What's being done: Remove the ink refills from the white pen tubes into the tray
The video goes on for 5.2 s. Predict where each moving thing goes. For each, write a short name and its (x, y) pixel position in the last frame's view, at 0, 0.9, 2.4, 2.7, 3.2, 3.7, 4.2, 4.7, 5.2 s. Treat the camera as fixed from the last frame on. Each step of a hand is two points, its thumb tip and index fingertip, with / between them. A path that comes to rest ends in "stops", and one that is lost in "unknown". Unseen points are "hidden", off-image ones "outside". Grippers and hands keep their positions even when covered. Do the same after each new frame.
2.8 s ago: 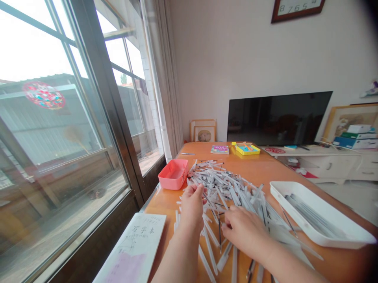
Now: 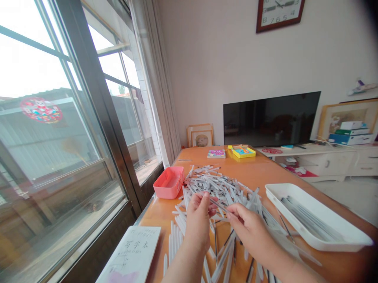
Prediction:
translucent white pen tube: (220, 204) (301, 208) hidden hidden hidden hidden hidden hidden hidden
left hand: (209, 192)/(210, 199) (215, 195)/(211, 198) (198, 195)/(197, 196) (198, 195)/(197, 198) (207, 197)/(205, 202) (195, 199)/(194, 197) (196, 197)/(197, 195) (218, 205)/(221, 204) (226, 212)/(230, 214)
right hand: (229, 214)/(226, 216) (306, 203)/(309, 208) (224, 212)/(228, 216) (223, 209)/(227, 214) (214, 211)/(219, 220) (208, 194)/(209, 195) (211, 194)/(211, 196) (232, 181)/(230, 180) (230, 180)/(229, 178)

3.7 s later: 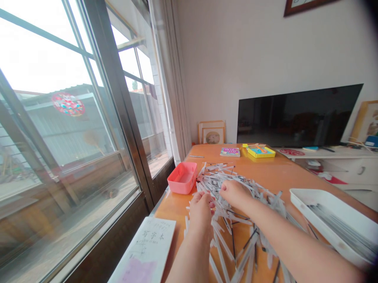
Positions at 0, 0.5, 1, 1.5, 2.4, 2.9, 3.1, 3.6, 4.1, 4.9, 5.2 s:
black ink refill: hidden hidden (261, 170) (261, 169) (252, 183) hidden hidden hidden hidden hidden hidden
translucent white pen tube: hidden hidden (236, 212) (245, 213) (244, 209) (235, 202) (227, 196) (221, 198) stops
left hand: (212, 196)/(211, 194) (214, 195)/(214, 192) (240, 205)/(242, 204) (249, 214)/(253, 216) (252, 211)/(255, 212) (240, 205)/(242, 204) (231, 200)/(232, 198) (226, 199)/(227, 196) stops
right hand: (224, 192)/(225, 193) (227, 192)/(227, 194) (256, 181)/(253, 180) (255, 180)/(253, 178) (250, 190)/(249, 195) (255, 190)/(248, 188) (253, 200)/(246, 199) (248, 203)/(247, 207) (246, 204)/(243, 206) (247, 201)/(243, 202) (249, 205)/(245, 207)

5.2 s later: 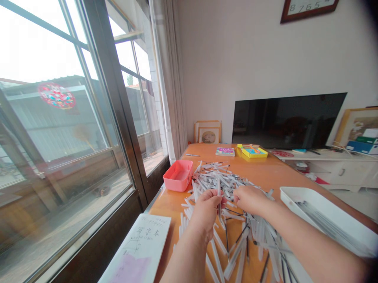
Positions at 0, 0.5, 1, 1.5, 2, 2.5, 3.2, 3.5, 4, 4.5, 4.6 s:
translucent white pen tube: (219, 193) (219, 194) (245, 209) (255, 211) (257, 210) (256, 211) (257, 218) (256, 215) (258, 217) stops
left hand: (223, 197)/(224, 195) (223, 198)/(224, 195) (246, 219)/(248, 215) (259, 212)/(256, 224) (259, 212)/(258, 223) (260, 214)/(258, 223) (260, 220)/(255, 229) (258, 218)/(252, 228) (258, 221)/(255, 230) (260, 223)/(256, 231) (260, 224)/(257, 231)
right hand: (243, 202)/(238, 204) (234, 198)/(233, 200) (265, 199)/(259, 200) (270, 201)/(261, 199) (267, 204)/(260, 204) (265, 205)/(258, 206) (261, 208)/(276, 224) (267, 207)/(270, 222) (267, 209)/(274, 225) (264, 212)/(275, 226) (263, 212)/(277, 226)

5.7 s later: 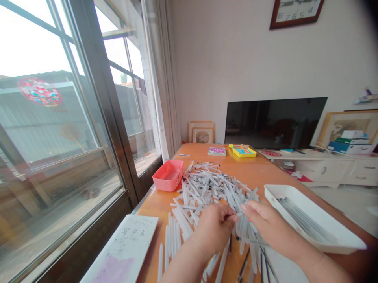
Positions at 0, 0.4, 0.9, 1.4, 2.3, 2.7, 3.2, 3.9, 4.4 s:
translucent white pen tube: hidden hidden hidden hidden hidden (230, 204) (224, 210) (227, 209) (231, 207)
left hand: (236, 219)/(236, 227) (237, 224)/(234, 235) (215, 194)/(213, 196) (197, 186)/(194, 190) (195, 186)/(193, 191) (200, 187)/(197, 191) (211, 189)/(205, 194) (217, 191)/(211, 196) (224, 195)/(216, 199)
right hand: (243, 208)/(253, 221) (247, 203)/(260, 218) (247, 203)/(256, 218) (237, 207)/(235, 209) (218, 199)/(219, 201) (229, 202)/(228, 201) (233, 218)/(235, 218) (235, 216)/(236, 218) (240, 212)/(238, 214)

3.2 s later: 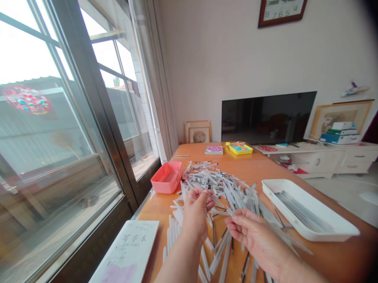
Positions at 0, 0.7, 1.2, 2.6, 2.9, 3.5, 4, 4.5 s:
translucent white pen tube: (223, 208) (227, 207) (231, 205) (228, 201) (235, 201) (258, 198) (309, 203) hidden
left hand: (210, 189)/(204, 194) (215, 191)/(210, 196) (223, 193)/(215, 198) (210, 187)/(208, 192) (214, 190)/(213, 192) (213, 194)/(209, 187) (205, 187)/(202, 184) (194, 179)/(193, 177)
right hand: (233, 215)/(235, 215) (235, 214)/(236, 215) (239, 209)/(238, 212) (244, 206)/(243, 209) (251, 200)/(249, 205) (268, 198)/(267, 199) (325, 208)/(325, 208) (316, 206)/(317, 204)

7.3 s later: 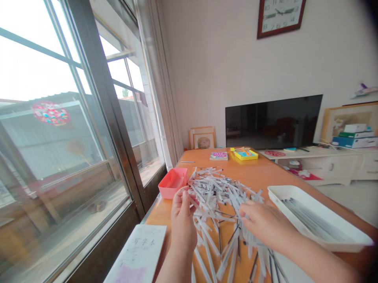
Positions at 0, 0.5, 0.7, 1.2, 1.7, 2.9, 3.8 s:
translucent white pen tube: (193, 198) (194, 203) (195, 202) (197, 205) (198, 204) (212, 216) (219, 220)
black ink refill: hidden hidden hidden (227, 205) (238, 200) (243, 178) (232, 193)
left hand: (186, 193)/(190, 192) (189, 193)/(190, 189) (192, 194)/(194, 191) (196, 197)/(196, 195) (198, 198)/(197, 194) (213, 205)/(219, 203) (221, 211)/(227, 212)
right hand: (249, 217)/(246, 221) (241, 210)/(239, 216) (242, 208)/(241, 214) (239, 210)/(238, 213) (236, 202)/(237, 208) (247, 172)/(241, 172) (237, 179)/(233, 174)

